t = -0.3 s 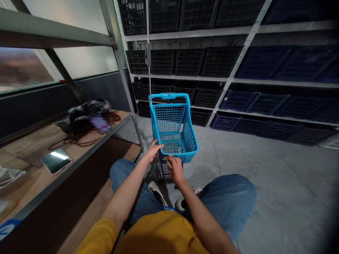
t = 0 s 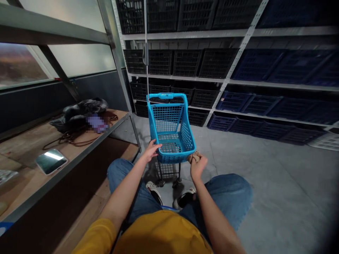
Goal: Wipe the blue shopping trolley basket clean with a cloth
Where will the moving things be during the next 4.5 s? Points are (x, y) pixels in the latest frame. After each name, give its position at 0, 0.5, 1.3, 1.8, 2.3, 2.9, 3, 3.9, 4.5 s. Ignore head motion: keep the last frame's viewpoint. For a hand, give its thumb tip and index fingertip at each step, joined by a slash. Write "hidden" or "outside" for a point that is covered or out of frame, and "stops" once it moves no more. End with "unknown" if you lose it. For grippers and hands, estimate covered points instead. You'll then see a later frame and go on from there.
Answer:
small tan cloth: (194, 157) (166, 161) (166, 162) (176, 162) (180, 162) (164, 159) (176, 160) (191, 155) (177, 156)
right hand: (195, 159)/(196, 156) (168, 168)/(164, 164) (167, 168)/(164, 165) (172, 165)/(171, 164) (183, 164)/(181, 162) (164, 165)/(161, 162) (179, 162)/(178, 160) (192, 158)/(192, 156) (179, 160)/(176, 158)

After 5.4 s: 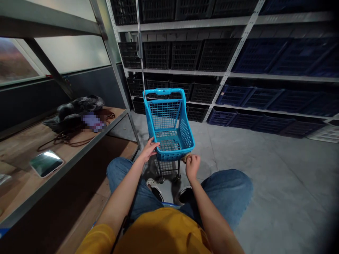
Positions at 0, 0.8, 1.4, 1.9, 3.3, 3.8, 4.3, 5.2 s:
blue shopping trolley: (168, 126) (169, 127) (170, 128) (172, 129) (174, 130) (166, 132) (162, 134) (161, 135)
small tan cloth: (187, 157) (183, 162) (170, 164) (169, 154) (191, 156) (200, 148) (170, 141) (195, 146)
left hand: (160, 143)/(156, 137) (160, 143)/(156, 138) (162, 143)/(157, 139) (169, 145)/(162, 142) (169, 136)/(165, 133) (153, 132)/(148, 132) (155, 137)/(151, 137) (156, 139)/(154, 138)
right hand: (189, 160)/(188, 158) (186, 164)/(185, 163) (170, 166)/(169, 164) (174, 163)/(168, 154) (192, 160)/(190, 153) (201, 150)/(198, 145) (171, 143)/(169, 135) (198, 151)/(194, 142)

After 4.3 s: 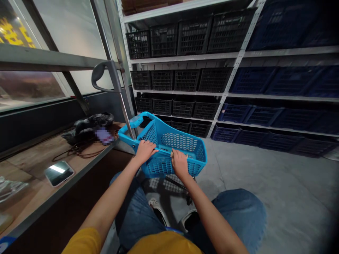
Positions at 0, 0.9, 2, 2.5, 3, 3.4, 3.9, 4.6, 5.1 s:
small tan cloth: (173, 155) (198, 160) (209, 166) (208, 167) (206, 166) (208, 166) (200, 164) (188, 163) (191, 163)
left hand: (159, 150)/(155, 150) (160, 153)/(158, 152) (170, 156)/(168, 155) (171, 157)/(169, 156) (170, 157)/(169, 156) (171, 157)/(170, 156) (172, 158)/(171, 157) stops
right hand: (174, 157)/(172, 149) (201, 166)/(197, 157) (207, 168)/(209, 166) (206, 172)/(208, 166) (205, 172)/(204, 165) (207, 170)/(204, 165) (200, 169)/(199, 162) (189, 168)/(187, 161) (193, 168)/(191, 161)

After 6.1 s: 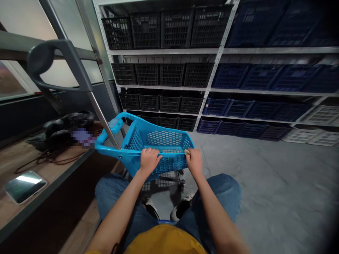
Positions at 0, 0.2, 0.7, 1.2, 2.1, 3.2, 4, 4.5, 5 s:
small tan cloth: (188, 152) (179, 151) (191, 152) (189, 154) (172, 151) (177, 155) (172, 163) stops
left hand: (162, 156)/(159, 154) (161, 156)/(159, 154) (161, 156)/(158, 155) (161, 156)/(158, 153) (159, 155)/(156, 153) (159, 154)/(156, 152) (163, 154)/(163, 149) stops
right hand: (188, 154)/(185, 152) (173, 155)/(171, 152) (188, 156)/(186, 153) (189, 156)/(187, 153) (166, 156)/(164, 153) (172, 161)/(169, 155) (170, 167)/(166, 163) stops

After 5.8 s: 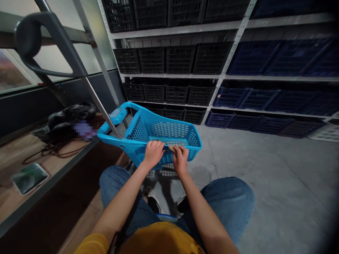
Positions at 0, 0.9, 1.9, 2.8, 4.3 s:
small tan cloth: (175, 148) (177, 161) (185, 158) (188, 151) (196, 147)
left hand: (165, 150)/(165, 145) (168, 149)/(171, 145) (173, 149)/(174, 144) stops
right hand: (175, 153)/(172, 148) (177, 163)/(173, 160) (185, 162)/(182, 159) (186, 154)/(187, 150) (193, 150)/(194, 147)

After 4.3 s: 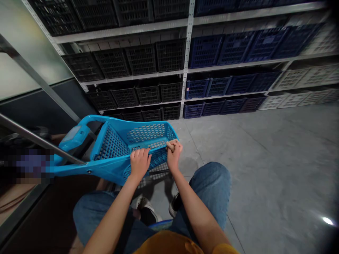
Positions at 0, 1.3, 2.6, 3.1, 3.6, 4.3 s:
small tan cloth: (173, 145) hidden (168, 162) (168, 163) (174, 151) (163, 155)

